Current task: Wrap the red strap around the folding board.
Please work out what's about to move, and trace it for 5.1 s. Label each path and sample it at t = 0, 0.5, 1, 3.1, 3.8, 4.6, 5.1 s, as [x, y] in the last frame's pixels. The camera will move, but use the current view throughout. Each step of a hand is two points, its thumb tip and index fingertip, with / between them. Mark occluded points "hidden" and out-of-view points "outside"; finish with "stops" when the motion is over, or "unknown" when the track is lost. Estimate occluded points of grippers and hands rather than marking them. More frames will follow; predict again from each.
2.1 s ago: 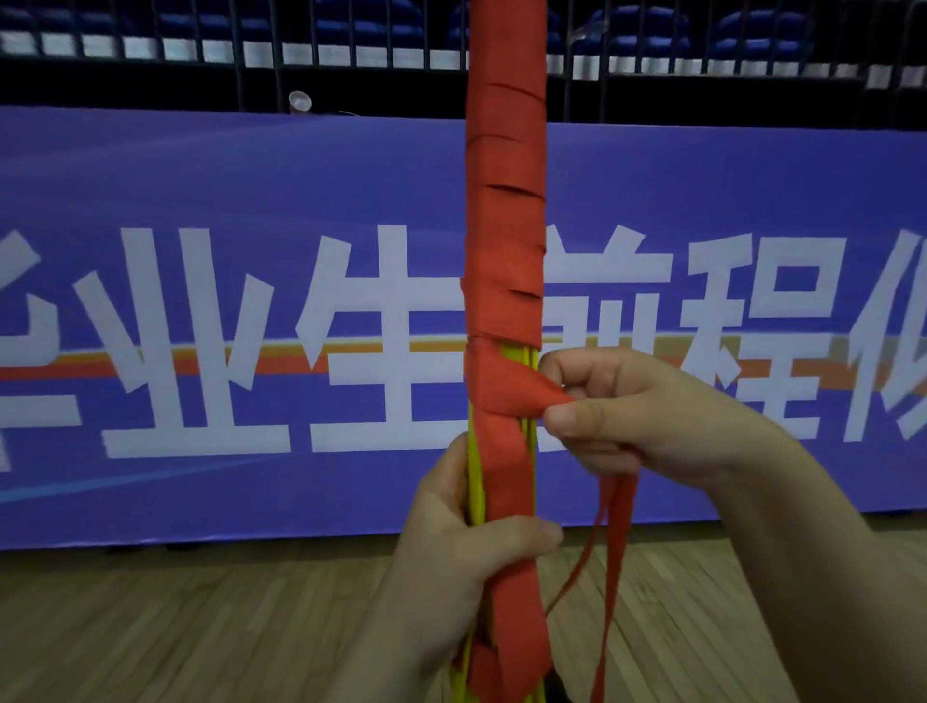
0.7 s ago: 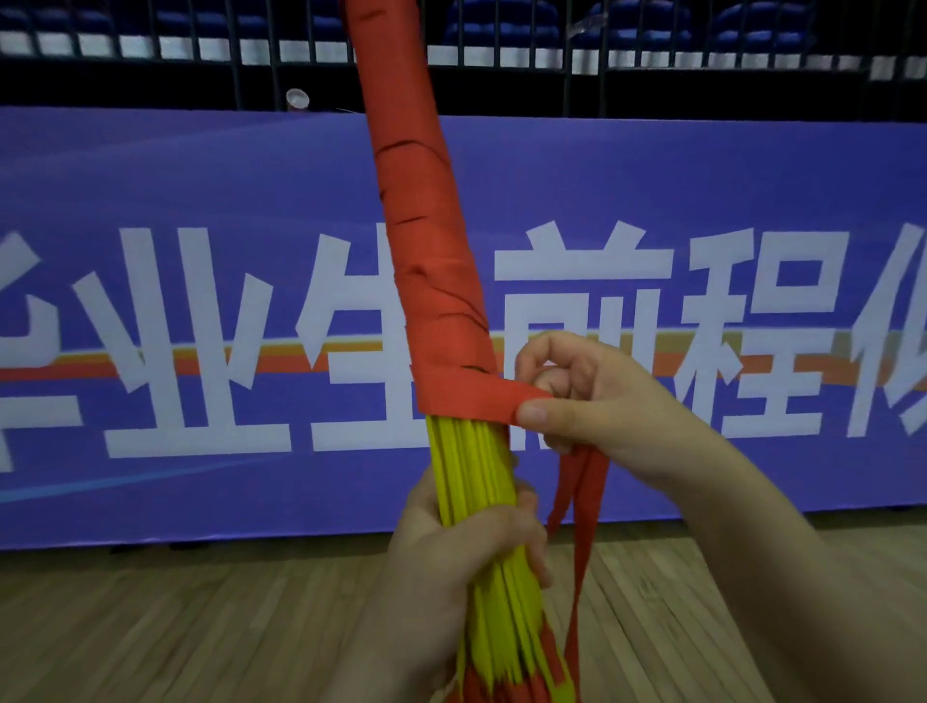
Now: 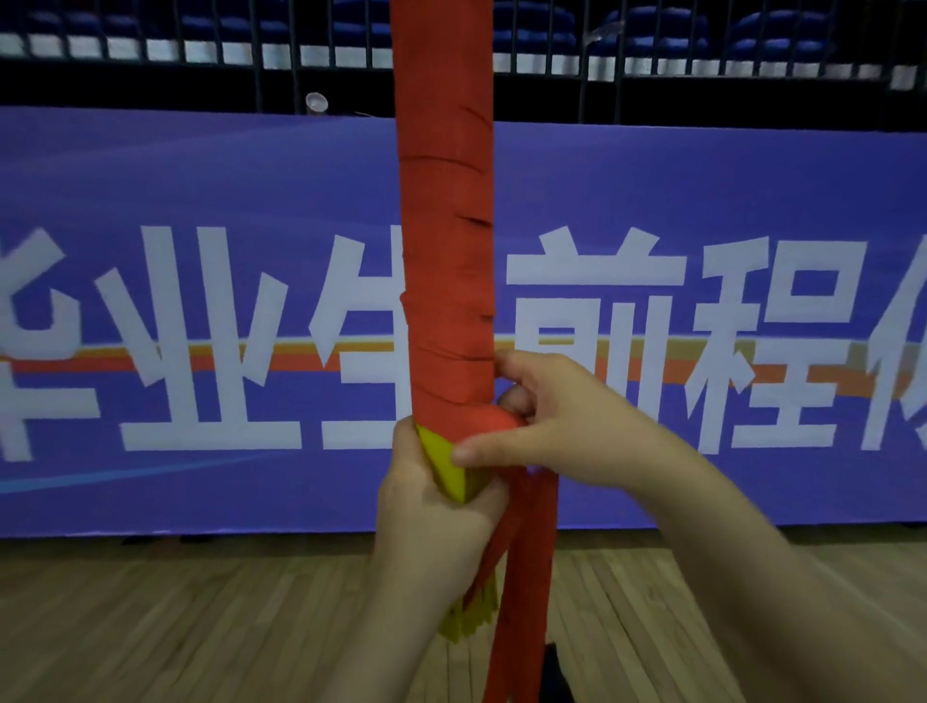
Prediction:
yellow folding board (stack of slats): [449, 261] [488, 286] [624, 255] [580, 255] [519, 256] [530, 246] [570, 276]
red strap: [471, 420] [494, 399] [557, 359] [554, 336] [531, 394] [516, 394] [546, 392]
left hand: [525, 472]/[466, 409] [524, 531]/[524, 444] [480, 397]/[476, 351] [525, 446]/[517, 377] [561, 509]/[542, 469] [515, 453]/[496, 426] [570, 515]/[619, 439]
right hand: [449, 460]/[443, 399] [513, 411]/[506, 391] [526, 369]/[535, 387] [510, 371]/[522, 395] [552, 427]/[554, 388] [505, 434]/[514, 418] [541, 454]/[514, 419]

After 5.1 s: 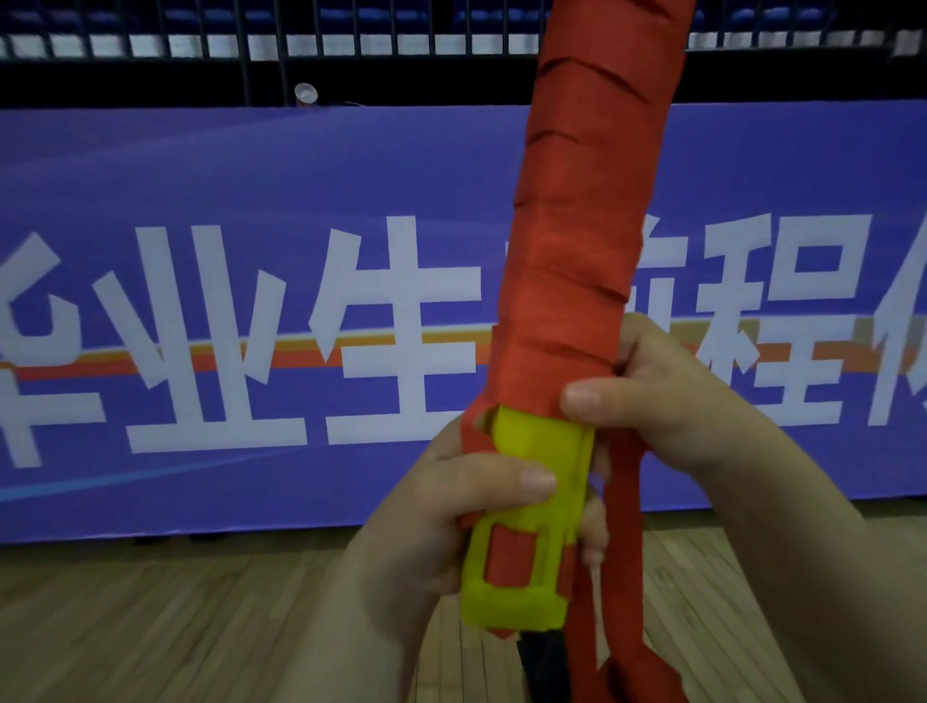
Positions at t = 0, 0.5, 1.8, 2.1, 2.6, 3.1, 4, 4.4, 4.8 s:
yellow folding board (stack of slats): [572, 254] [619, 217] [452, 231] [434, 217] [410, 230] [436, 246] [441, 280] [416, 276] [397, 281]
red strap: [550, 377] [564, 359] [541, 412] [517, 427] [526, 433] [530, 461] [495, 477] [514, 466] [503, 469]
left hand: [580, 503]/[628, 423] [548, 435]/[519, 394] [527, 334]/[472, 318] [486, 276]/[438, 260] [476, 301]/[430, 294] [486, 327]/[447, 311] [472, 361]/[433, 332] [454, 361]/[415, 336] [444, 366]/[403, 347]
right hand: [548, 441]/[518, 406] [516, 390]/[557, 408] [507, 434]/[509, 352] [533, 569]/[530, 561] [532, 540]/[496, 546] [503, 610]/[497, 583] [569, 559]/[556, 548] [620, 538]/[602, 527] [600, 504]/[587, 514]

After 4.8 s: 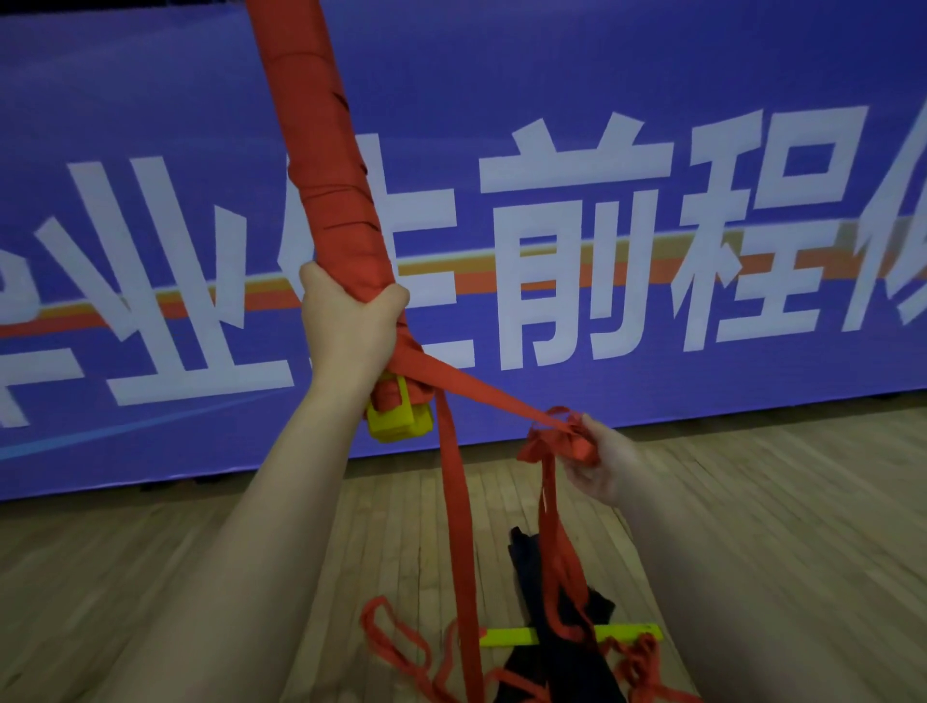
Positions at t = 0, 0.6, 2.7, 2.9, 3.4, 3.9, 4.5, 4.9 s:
yellow folding board (stack of slats): [333, 188] [346, 189] [229, 187] [231, 197] [284, 208] [384, 214] [407, 194] [405, 202]
red strap: [471, 387] [470, 411] [444, 414] [446, 427] [452, 434] [508, 434] [525, 421] [520, 423]
left hand: [397, 283]/[350, 264] [395, 291]/[340, 258] [326, 280]/[262, 261] [311, 284]/[249, 259] [369, 292]/[322, 278] [462, 292]/[422, 281] [476, 265]/[437, 252] [471, 271]/[435, 258]
right hand: [571, 415]/[558, 426] [578, 418]/[559, 443] [677, 473]/[662, 484] [729, 472]/[707, 485] [648, 520]/[663, 525] [573, 575]/[576, 557] [516, 660]/[532, 600] [545, 574]/[553, 586]

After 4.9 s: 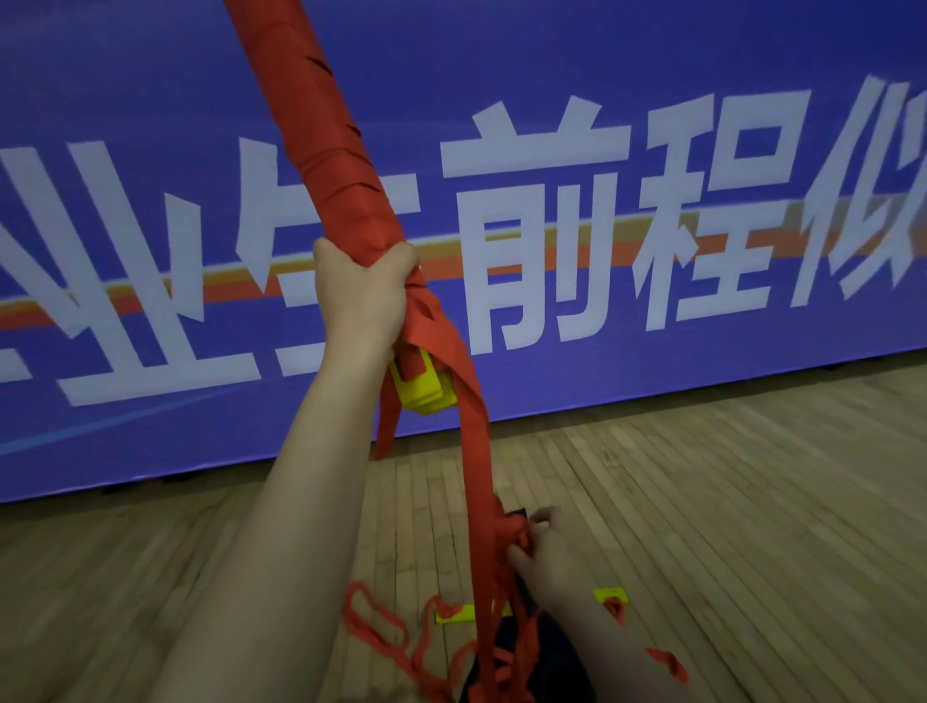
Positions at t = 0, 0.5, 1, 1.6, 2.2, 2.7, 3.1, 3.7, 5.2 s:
yellow folding board (stack of slats): [340, 181] [387, 254] [380, 201] [370, 217] [325, 233] [273, 244] [270, 242] [283, 230] [357, 231]
red strap: [471, 399] [481, 364] [458, 301] [453, 291] [429, 312] [424, 316] [420, 310] [396, 337] [443, 341]
left hand: [412, 250]/[375, 238] [442, 380]/[426, 346] [462, 386]/[449, 315] [442, 374]/[436, 322] [411, 376]/[411, 348] [370, 376]/[376, 336] [377, 381]/[364, 332] [375, 369]/[388, 328] [420, 405]/[428, 339]
right hand: [503, 543]/[510, 554] [500, 358]/[502, 357] [474, 323]/[496, 304] [482, 320]/[492, 308] [446, 290]/[444, 254] [496, 280]/[503, 298] [500, 265]/[494, 290] [407, 364]/[403, 278] [461, 336]/[441, 335]

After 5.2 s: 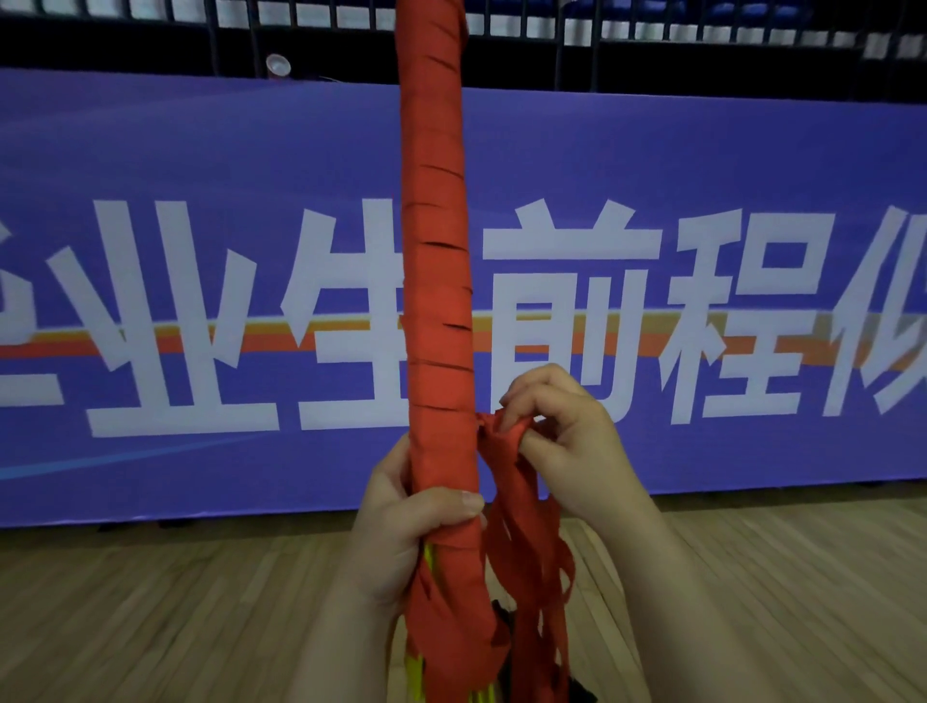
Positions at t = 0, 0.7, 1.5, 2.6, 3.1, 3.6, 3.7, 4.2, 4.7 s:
yellow folding board (stack of slats): [439, 333] [423, 339] [472, 341] hidden hidden [428, 329] [439, 315] [412, 279] [418, 271]
red strap: [504, 442] [514, 435] [532, 427] [465, 507] [440, 449] [435, 493] [461, 508] [482, 461] [485, 452]
left hand: [486, 515]/[490, 439] [483, 490]/[488, 419] [506, 520]/[520, 441] unknown
right hand: [516, 434]/[500, 434] [521, 419]/[553, 412] [526, 407]/[538, 406] [670, 425]/[664, 429] [414, 453]/[413, 414] [562, 448]/[580, 430] [514, 435]/[524, 422] [453, 474]/[473, 436] [463, 482]/[481, 472]

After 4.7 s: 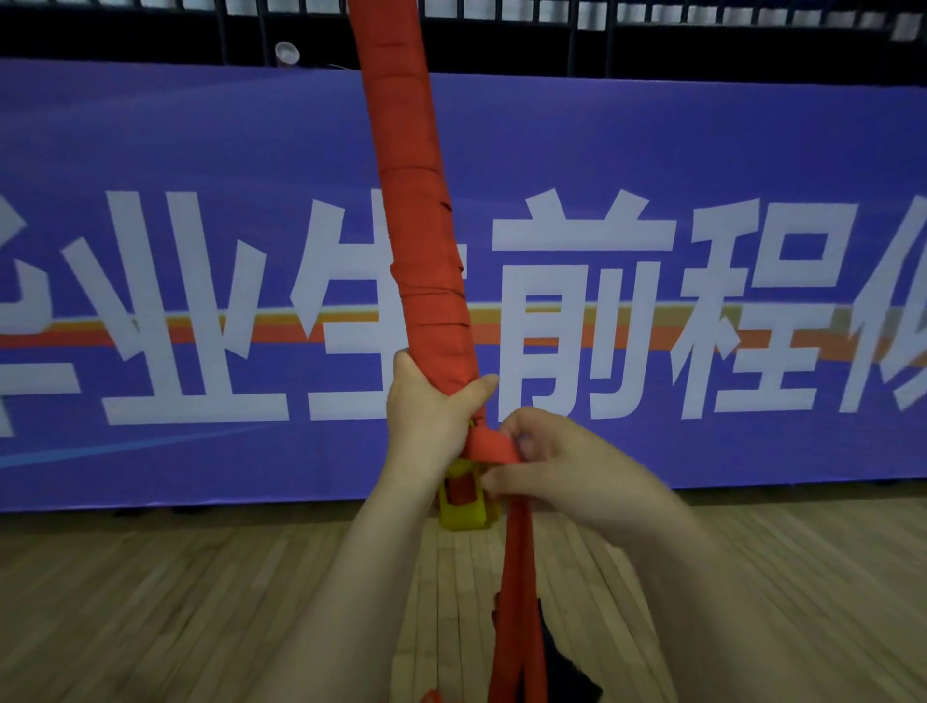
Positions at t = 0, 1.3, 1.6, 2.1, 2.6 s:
yellow folding board (stack of slats): [426, 261] [439, 368] [459, 354] [509, 281] [421, 335]
red strap: [492, 446] [479, 441] [472, 500] [525, 432] [490, 498]
left hand: [495, 370]/[444, 352] [492, 361]/[454, 341] [487, 386]/[499, 342] [504, 328]/[489, 262] [451, 398]/[489, 330]
right hand: [470, 476]/[488, 467] [456, 470]/[493, 481] [468, 533]/[486, 536] [479, 458]/[511, 476] [495, 517]/[483, 500]

